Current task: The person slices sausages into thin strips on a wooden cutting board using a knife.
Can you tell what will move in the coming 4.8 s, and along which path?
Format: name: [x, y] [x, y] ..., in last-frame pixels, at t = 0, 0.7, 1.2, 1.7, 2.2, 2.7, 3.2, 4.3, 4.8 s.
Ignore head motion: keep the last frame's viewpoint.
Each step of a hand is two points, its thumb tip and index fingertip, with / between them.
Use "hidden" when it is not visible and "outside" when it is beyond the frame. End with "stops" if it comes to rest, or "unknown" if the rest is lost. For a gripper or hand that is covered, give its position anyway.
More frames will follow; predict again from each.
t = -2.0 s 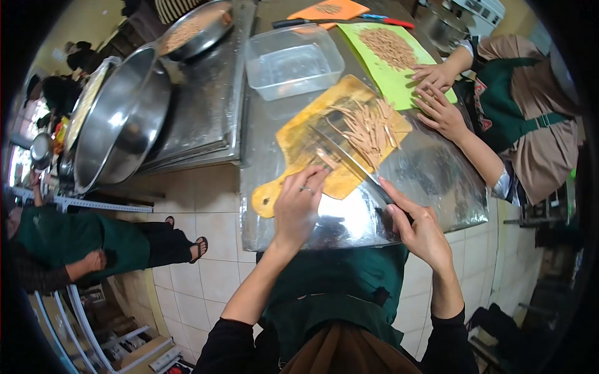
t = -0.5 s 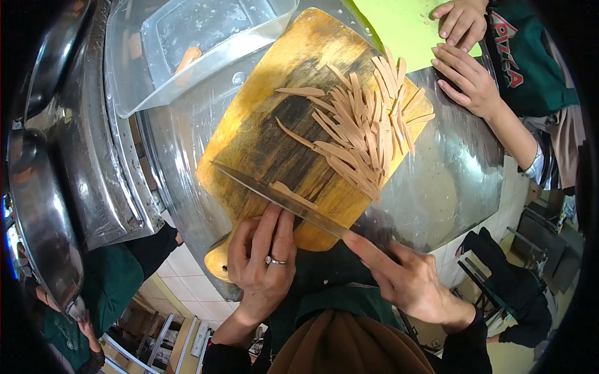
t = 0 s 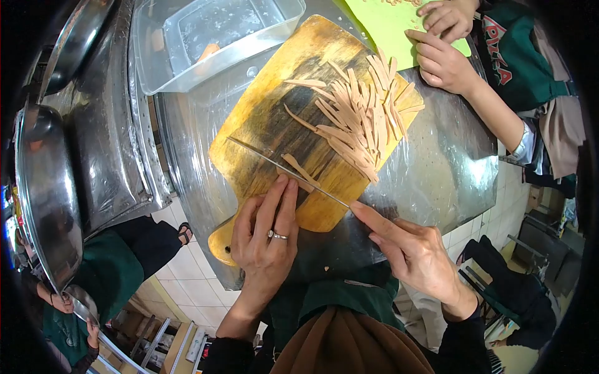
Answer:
large kitchen knife with black handle: [311, 184] [317, 178] [331, 166] [325, 190] [322, 190] [322, 189] [319, 190] [347, 150] [388, 160]
first sausage piece: [296, 179] [296, 176] [297, 174] [298, 174] [298, 176] [298, 176] [297, 177] [298, 175] [308, 161]
second sausage piece: [209, 52] [209, 52] [209, 52] [209, 52] [209, 52] [209, 52] [209, 52] [209, 52] [217, 40]
left hand: [280, 211]/[290, 184] [279, 211]/[290, 183] [278, 210]/[289, 182] [280, 211]/[290, 181] [280, 211]/[289, 182] [281, 212]/[290, 185] [280, 212]/[290, 183] [286, 209]/[292, 182] [210, 47]/[193, 21]
right hand: [376, 240]/[359, 198] [383, 234]/[361, 201] [392, 231]/[375, 198] [392, 242]/[374, 213] [392, 241]/[371, 211] [392, 238]/[369, 206] [392, 233]/[366, 204] [391, 194]/[373, 153] [424, 225]/[417, 180]

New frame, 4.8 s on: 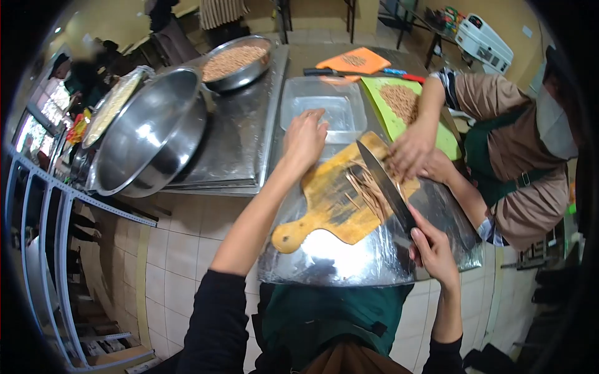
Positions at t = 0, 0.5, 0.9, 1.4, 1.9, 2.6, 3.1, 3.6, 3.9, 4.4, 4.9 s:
large kitchen knife with black handle: [392, 194] [393, 215] [382, 217] [371, 223] [354, 230] [349, 235] [344, 242] [342, 240] [334, 218] [341, 226] [334, 224]
second sausage piece: [325, 122] [323, 125] [327, 155] [333, 214] stops
left hand: [328, 129]/[322, 114] [328, 127]/[318, 116] [329, 173]/[322, 169] [322, 225]/[322, 217] [331, 228]/[333, 213] [326, 233]/[333, 216] [318, 238]/[329, 222] [324, 240]/[332, 220] [325, 236]/[334, 216] stops
right hand: [412, 233]/[407, 208] [411, 253]/[408, 229] [400, 255]/[398, 231] [388, 258]/[385, 236] [377, 266]/[371, 241] [375, 281]/[368, 246] [367, 292]/[366, 252] [368, 286]/[361, 245] [363, 263]/[356, 226] [371, 272]/[366, 237] [363, 270]/[357, 235]

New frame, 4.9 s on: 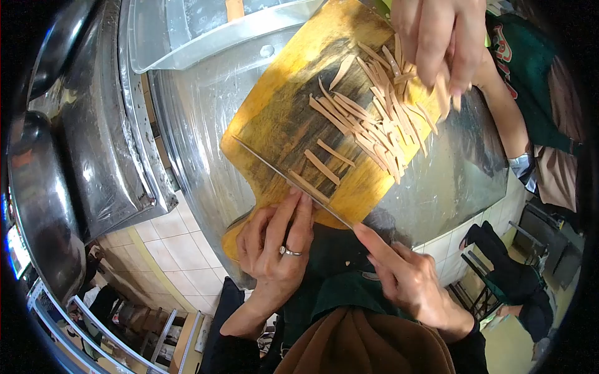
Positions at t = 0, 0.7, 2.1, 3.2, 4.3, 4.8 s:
large kitchen knife with black handle: [311, 196] [327, 207] [391, 172] [415, 190] [348, 236] [388, 192]
second sausage piece: [306, 189] [308, 191] [324, 180] [334, 153] [307, 195] [307, 195]
left hand: [303, 214]/[305, 197] [301, 213]/[302, 196] [314, 191]/[311, 175] [321, 143]/[310, 130] [192, 140]/[191, 114] [256, 16]/[230, 1]
right hand: [374, 265]/[359, 225] [382, 267]/[370, 234] [415, 218]/[427, 178] [428, 236]/[447, 202] [396, 269]/[390, 245] [419, 254]/[420, 223]

